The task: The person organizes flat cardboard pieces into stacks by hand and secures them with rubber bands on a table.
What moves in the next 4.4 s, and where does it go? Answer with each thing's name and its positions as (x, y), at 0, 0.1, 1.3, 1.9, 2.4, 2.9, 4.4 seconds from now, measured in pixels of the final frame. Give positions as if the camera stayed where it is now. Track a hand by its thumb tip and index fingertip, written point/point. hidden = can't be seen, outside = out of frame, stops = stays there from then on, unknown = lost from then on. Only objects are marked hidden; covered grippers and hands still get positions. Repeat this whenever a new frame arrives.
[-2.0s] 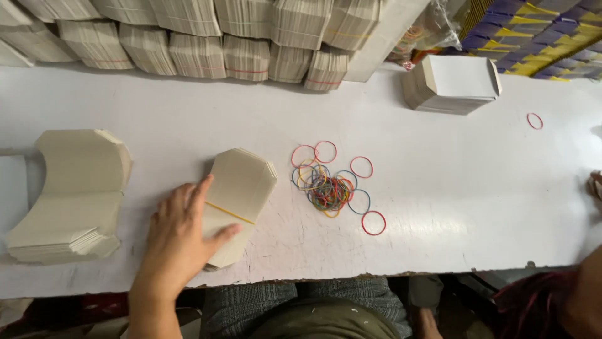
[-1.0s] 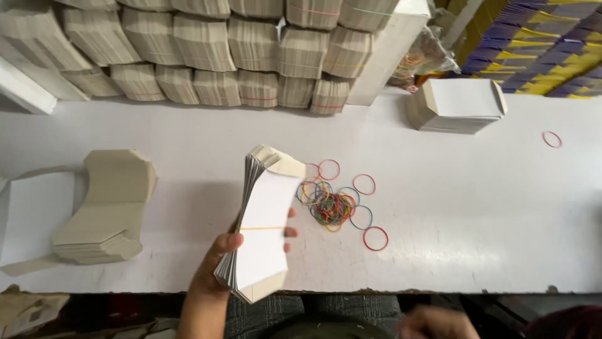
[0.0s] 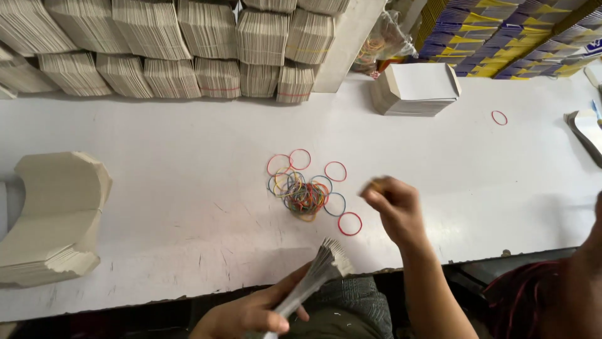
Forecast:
stack of flat cardboard pieces: (306, 285) (286, 274) (258, 278) (198, 274) (227, 273) (246, 276) (224, 282)
left hand: (277, 328)/(308, 264) (263, 291)/(307, 262) (241, 282)/(276, 250) (151, 271)/(209, 226) (198, 277)/(240, 242) (232, 288)/(269, 247) (196, 298)/(236, 233)
right hand: (368, 197)/(366, 203) (335, 181)/(334, 186) (276, 220)/(283, 201) (300, 277)/(297, 262) (287, 281)/(302, 273) (266, 337)/(278, 299) (283, 282)/(281, 256)

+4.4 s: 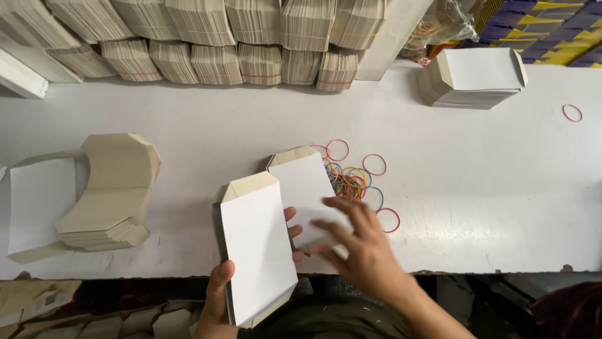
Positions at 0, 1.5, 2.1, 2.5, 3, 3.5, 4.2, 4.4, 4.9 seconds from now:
stack of flat cardboard pieces: (257, 249) (248, 240) (256, 251) (259, 246) (237, 252) (314, 274) (312, 273) (259, 260) (273, 256)
left hand: (231, 260)/(270, 203) (235, 250)/(266, 224) (242, 271)/(269, 222) (250, 256)/(273, 221) (231, 271)/(258, 213) (305, 316)/(322, 261) (300, 315)/(321, 267) (267, 294)/(279, 244) (281, 296)/(303, 245)
right hand: (314, 254)/(314, 229) (317, 277)/(330, 267) (324, 245)/(327, 216) (298, 313)/(314, 286) (321, 260)/(322, 243) (322, 224)/(347, 189) (317, 239)/(339, 215) (326, 235)/(334, 207) (299, 305)/(317, 251)

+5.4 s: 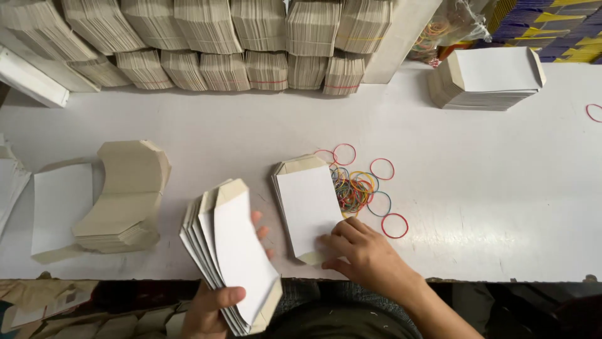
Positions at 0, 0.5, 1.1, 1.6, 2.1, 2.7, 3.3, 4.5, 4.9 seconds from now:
stack of flat cardboard pieces: (233, 256) (312, 275) (273, 253) (278, 255) (301, 279) (275, 265) (238, 251) (273, 269) (264, 253)
left hand: (246, 290)/(244, 217) (301, 312)/(323, 256) (259, 272)/(289, 251) (255, 263)/(296, 247) (291, 320)/(314, 266) (269, 283)/(294, 237) (243, 268)/(256, 223) (274, 299)/(295, 246) (258, 270)/(289, 239)
right hand: (326, 268)/(326, 246) (322, 231)/(339, 205) (303, 312)/(318, 285) outside/(306, 313) (329, 229)/(341, 198) (306, 312)/(319, 278) (312, 295)/(318, 278) (332, 237)/(338, 207) (305, 309)/(318, 286)

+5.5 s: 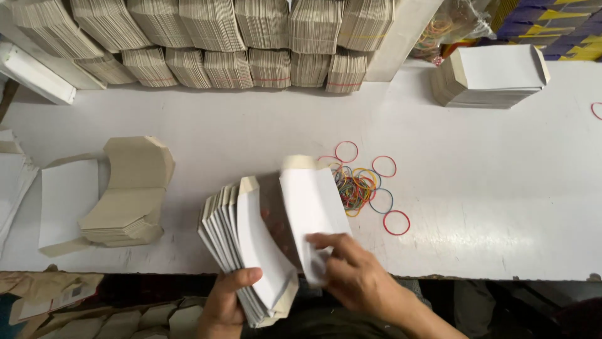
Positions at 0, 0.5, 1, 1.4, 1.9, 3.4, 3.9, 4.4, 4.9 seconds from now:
stack of flat cardboard pieces: (246, 250) (272, 266) (287, 260) (278, 251) (323, 284) (261, 258) (256, 258) (300, 282) (259, 255)
left hand: (257, 275)/(260, 224) (274, 294)/(291, 239) (286, 281)/(313, 251) (280, 262)/(299, 234) (320, 323)/(340, 274) (272, 270)/(267, 222) (266, 275)/(270, 225) (297, 317)/(318, 269) (258, 269)/(276, 232)
right hand: (320, 288)/(331, 277) (330, 244)/(337, 216) (313, 299)/(323, 269) (320, 324)/(321, 296) (336, 232)/(358, 204) (318, 288)/(316, 260) (312, 319)/(329, 301) (339, 220)/(362, 195) (314, 311)/(325, 297)

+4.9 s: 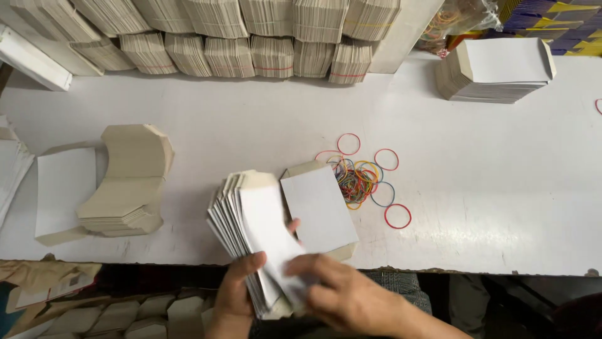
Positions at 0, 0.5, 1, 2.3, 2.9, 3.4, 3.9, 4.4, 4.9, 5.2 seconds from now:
stack of flat cardboard pieces: (258, 243) (250, 257) (285, 267) (241, 242) (328, 263) (301, 226) (299, 229) (304, 229) (314, 228) (400, 186)
left hand: (256, 256)/(275, 221) (259, 290)/(281, 239) (280, 295)/(305, 243) (245, 252)/(250, 212) (320, 295)/(352, 261) (282, 264)/(240, 194) (284, 258)/(258, 211) (286, 254)/(254, 202) (295, 234)/(278, 227) (386, 188)/(369, 164)
right hand: (312, 300)/(323, 286) (337, 245)/(337, 215) (330, 228)/(321, 199) (323, 277)/(333, 264) (344, 254)/(344, 194) (321, 248)/(339, 205) (325, 253)/(341, 202) (323, 251)/(341, 217) (341, 256)/(357, 210) (452, 193)/(454, 179)

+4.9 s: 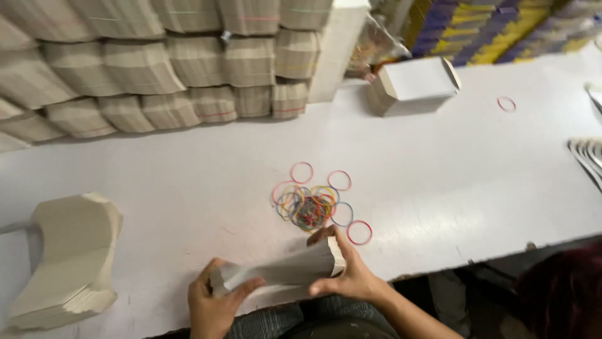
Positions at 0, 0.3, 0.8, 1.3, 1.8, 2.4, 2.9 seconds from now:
stack of flat cardboard pieces: (280, 267) (354, 208) (423, 73) (408, 76) (410, 72) (415, 70) (409, 76)
left hand: (263, 278)/(244, 274) (340, 214)/(322, 194) (388, 68)/(376, 65) (379, 60)/(361, 70) (378, 51)/(380, 64) (371, 55)/(360, 70) (357, 75)/(360, 65)
right hand: (310, 291)/(319, 241) (400, 206)/(400, 192) (458, 53)/(464, 48) (455, 42)/(438, 60) (472, 37)/(432, 65) (462, 98)/(456, 91) (398, 112)/(397, 112)

